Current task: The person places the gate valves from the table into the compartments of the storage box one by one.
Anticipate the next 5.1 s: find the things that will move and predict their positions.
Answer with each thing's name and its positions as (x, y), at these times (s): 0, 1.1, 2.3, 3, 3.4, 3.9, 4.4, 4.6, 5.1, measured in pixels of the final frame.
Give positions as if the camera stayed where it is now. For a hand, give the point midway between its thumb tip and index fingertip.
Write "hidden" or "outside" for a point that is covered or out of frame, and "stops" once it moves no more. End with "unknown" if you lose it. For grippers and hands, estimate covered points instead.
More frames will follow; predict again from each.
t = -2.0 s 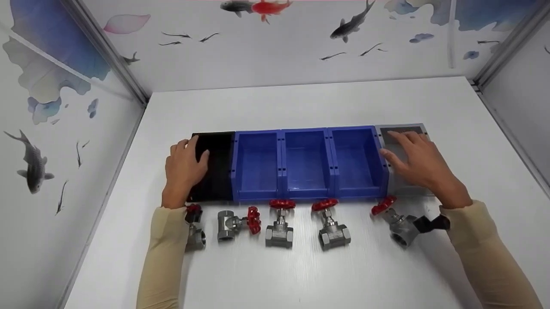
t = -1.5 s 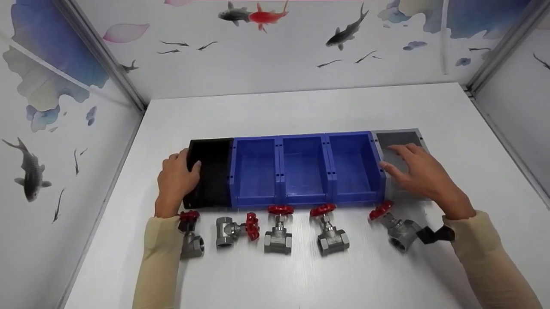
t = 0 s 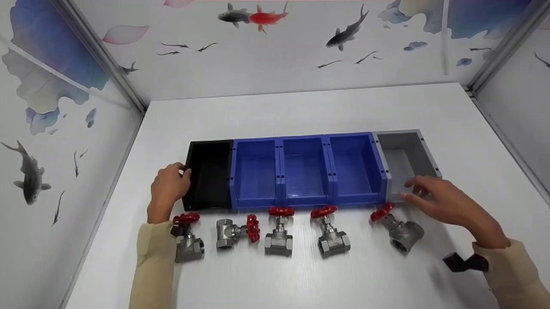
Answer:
steel gate valve with red handwheel: (397, 228) (397, 228) (396, 228) (396, 228) (395, 228) (395, 229) (398, 225) (401, 222) (406, 213)
right hand: (404, 195) (396, 218) (394, 227) (395, 228) (395, 229) (396, 230) (397, 227) (399, 223) (403, 216)

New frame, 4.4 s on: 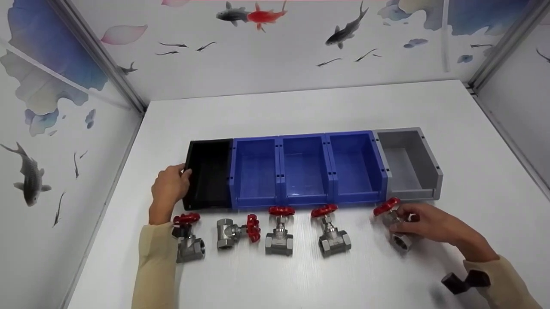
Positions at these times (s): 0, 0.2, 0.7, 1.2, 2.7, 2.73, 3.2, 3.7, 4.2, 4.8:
steel gate valve with red handwheel: (399, 224) (401, 221) (406, 212) (409, 205) (411, 179) (411, 178) (406, 171) (405, 168) (404, 164) (401, 165)
right hand: (398, 226) (400, 222) (404, 214) (408, 206) (409, 180) (409, 180) (405, 173) (402, 168) (401, 163) (400, 162)

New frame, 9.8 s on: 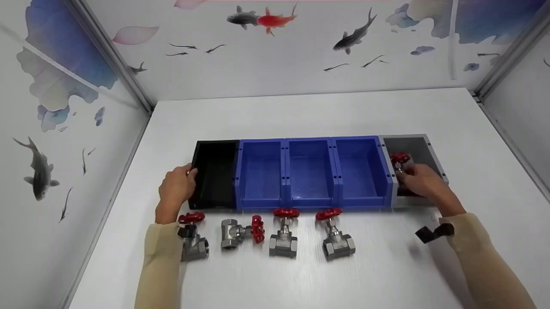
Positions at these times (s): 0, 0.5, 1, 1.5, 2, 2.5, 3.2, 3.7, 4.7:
right hand: (400, 176) (405, 172) (403, 179) (388, 191) (377, 201) (368, 209) (359, 218) (354, 220) (343, 223)

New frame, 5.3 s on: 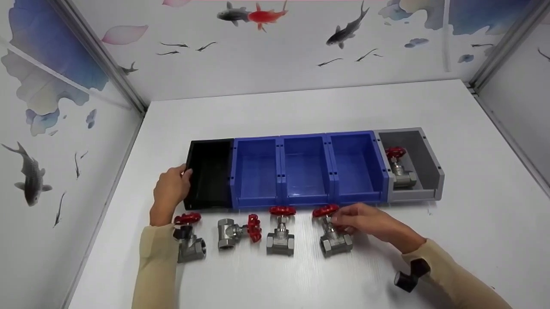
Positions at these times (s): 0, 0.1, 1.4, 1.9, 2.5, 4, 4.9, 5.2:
steel gate valve with red handwheel: (333, 231) (333, 232) (334, 231) (334, 232) (334, 233) (343, 225) (350, 217) (352, 213)
right hand: (335, 223) (334, 223) (332, 228) (332, 227) (333, 230) (339, 220) (347, 213) (350, 209)

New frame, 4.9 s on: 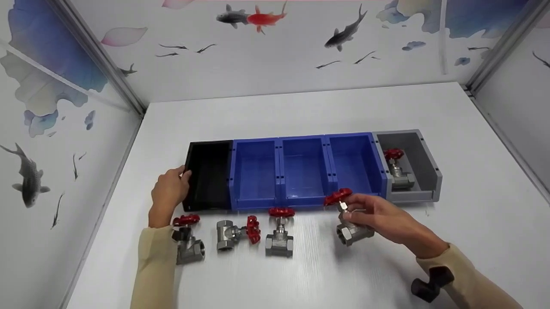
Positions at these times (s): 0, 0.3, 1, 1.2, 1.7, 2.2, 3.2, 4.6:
steel gate valve with red handwheel: (349, 218) (351, 215) (358, 206) (359, 204) (362, 198) (365, 194) (371, 181) (361, 169)
right hand: (346, 214) (348, 211) (356, 201) (357, 199) (360, 194) (363, 189) (371, 176) (359, 161)

